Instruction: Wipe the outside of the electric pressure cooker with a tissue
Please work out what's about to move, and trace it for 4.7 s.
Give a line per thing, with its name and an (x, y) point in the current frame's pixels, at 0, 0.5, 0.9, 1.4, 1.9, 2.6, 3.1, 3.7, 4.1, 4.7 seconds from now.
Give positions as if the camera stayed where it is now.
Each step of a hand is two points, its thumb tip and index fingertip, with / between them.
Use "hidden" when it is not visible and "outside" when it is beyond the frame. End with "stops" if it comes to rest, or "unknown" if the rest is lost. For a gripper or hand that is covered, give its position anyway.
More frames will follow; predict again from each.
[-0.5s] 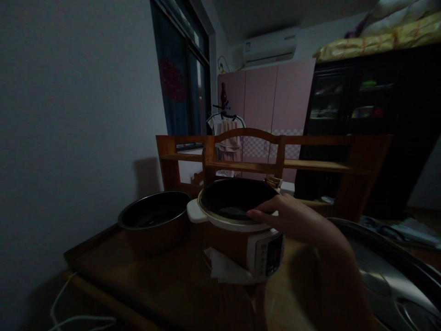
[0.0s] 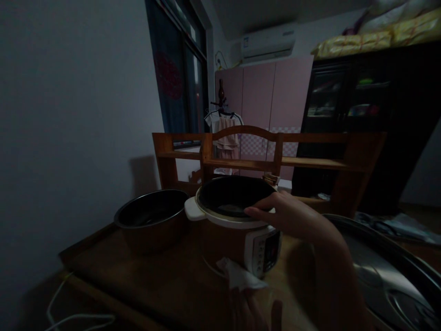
white tissue: (223, 269) (221, 274) (237, 256) (228, 261) (218, 268) (233, 253) (203, 239) (201, 240) (188, 244) (177, 244)
right hand: (248, 211)/(257, 223) (250, 211)/(256, 222) (249, 211)/(252, 219) (249, 212)/(253, 221) (250, 212)/(257, 224) (251, 211)/(258, 224) (252, 211)/(261, 224) (253, 211)/(264, 225) (253, 211)/(269, 224) (253, 211)/(270, 224)

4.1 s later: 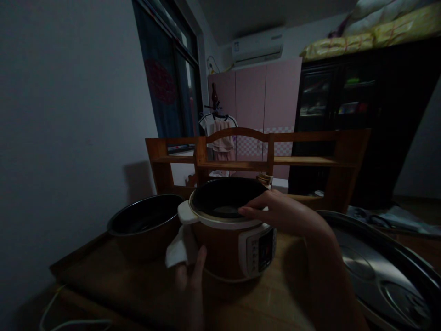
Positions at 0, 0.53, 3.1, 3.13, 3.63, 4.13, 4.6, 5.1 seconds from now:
white tissue: (181, 248) (170, 249) hidden hidden (206, 247) (215, 251) (233, 244) (233, 243)
left hand: (199, 255)/(195, 250) (178, 253)/(176, 247) (184, 229)/(200, 218) (185, 229)/(198, 218) (229, 267)/(214, 241) (232, 275)/(214, 249) (247, 270)/(232, 242) (253, 261)/(234, 237)
right hand: (242, 212)/(260, 224) (242, 211)/(260, 224) (241, 209)/(261, 222) (241, 209)/(261, 221) (240, 210)/(258, 223) (240, 211)/(255, 224) (241, 211)/(252, 223) (240, 212)/(250, 221)

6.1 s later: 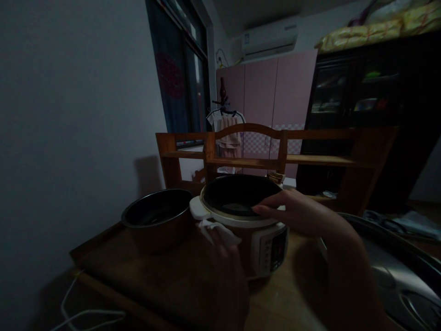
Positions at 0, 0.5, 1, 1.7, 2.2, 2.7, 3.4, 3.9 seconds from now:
white tissue: (218, 232) (232, 245) (241, 238) (240, 237) (202, 240) (163, 253) (234, 230) (253, 252)
left hand: (237, 251)/(213, 230) (251, 262)/(234, 234) (249, 257)/(232, 231) (247, 263)/(233, 236) (224, 257)/(191, 238) (187, 255)/(171, 243) (244, 254)/(240, 225) (256, 279)/(256, 248)
right hand: (257, 210)/(262, 220) (256, 210)/(262, 221) (258, 210)/(265, 222) (259, 210)/(269, 224) (258, 210)/(264, 222) (258, 210)/(268, 223) (258, 210)/(265, 221) (257, 210)/(271, 223)

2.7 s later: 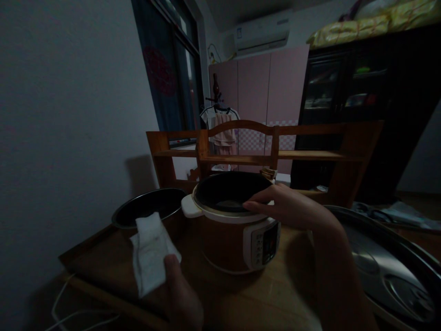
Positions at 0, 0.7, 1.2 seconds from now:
white tissue: (153, 252) (225, 227) (245, 247)
left hand: (178, 253)/(162, 242) (235, 249)/(231, 221) (248, 273)/(248, 243)

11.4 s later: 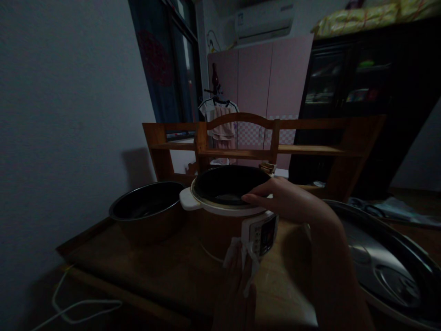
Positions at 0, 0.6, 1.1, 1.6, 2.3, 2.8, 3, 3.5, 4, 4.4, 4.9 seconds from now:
white tissue: (243, 258) (232, 231) (243, 240) (245, 250) (244, 262) (215, 243) (239, 226) (240, 248) (205, 244) (233, 229) (240, 243)
left hand: (251, 280)/(254, 253) (243, 270)/(248, 249) (248, 266)/(248, 237) (249, 274)/(250, 246) (248, 288)/(247, 258) (218, 289)/(223, 270) (243, 249)/(246, 220) (243, 269)/(248, 242) (214, 292)/(217, 275) (242, 246)/(238, 221) (246, 267)/(246, 239)

